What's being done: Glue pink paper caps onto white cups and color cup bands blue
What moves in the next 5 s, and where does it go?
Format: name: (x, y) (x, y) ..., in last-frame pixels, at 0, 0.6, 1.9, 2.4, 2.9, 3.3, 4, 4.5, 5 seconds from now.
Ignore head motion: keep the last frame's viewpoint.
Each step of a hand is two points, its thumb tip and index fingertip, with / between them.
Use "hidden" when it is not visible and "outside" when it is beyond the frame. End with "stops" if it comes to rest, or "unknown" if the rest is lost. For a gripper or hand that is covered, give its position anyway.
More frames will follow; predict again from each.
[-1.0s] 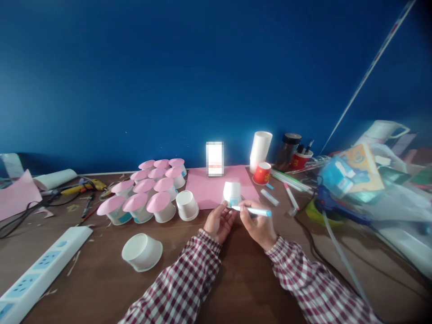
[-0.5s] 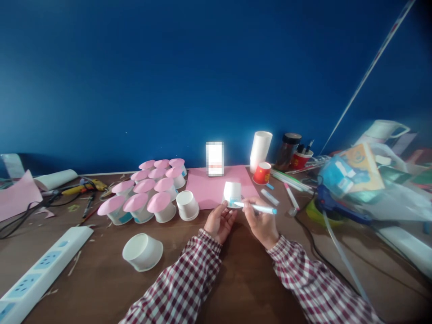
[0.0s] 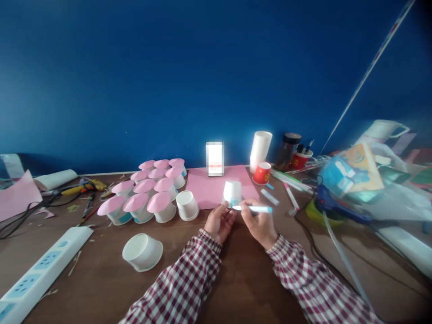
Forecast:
right hand: (243, 206)/(241, 208) (245, 205)/(241, 199) (243, 205)/(238, 201) (244, 204)/(240, 201) (244, 204)/(241, 201) (245, 204)/(241, 201) (244, 204)/(241, 206) (244, 204)/(241, 206) (246, 202)/(242, 200)

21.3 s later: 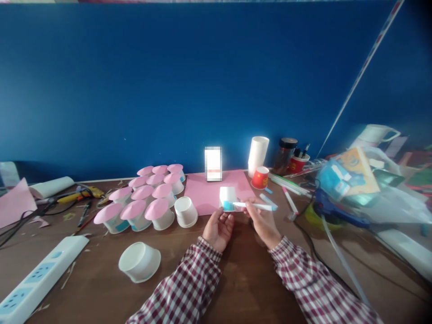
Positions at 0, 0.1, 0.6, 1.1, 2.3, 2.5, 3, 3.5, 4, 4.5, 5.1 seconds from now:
right hand: (246, 200)/(243, 205) (246, 201)/(243, 205) (243, 203)/(241, 206) (244, 203)/(241, 206) (246, 201)/(243, 207) (244, 203)/(242, 209) (242, 205)/(240, 211) (243, 205)/(241, 209) (240, 207)/(239, 213) (244, 204)/(241, 209) (244, 207)/(240, 206)

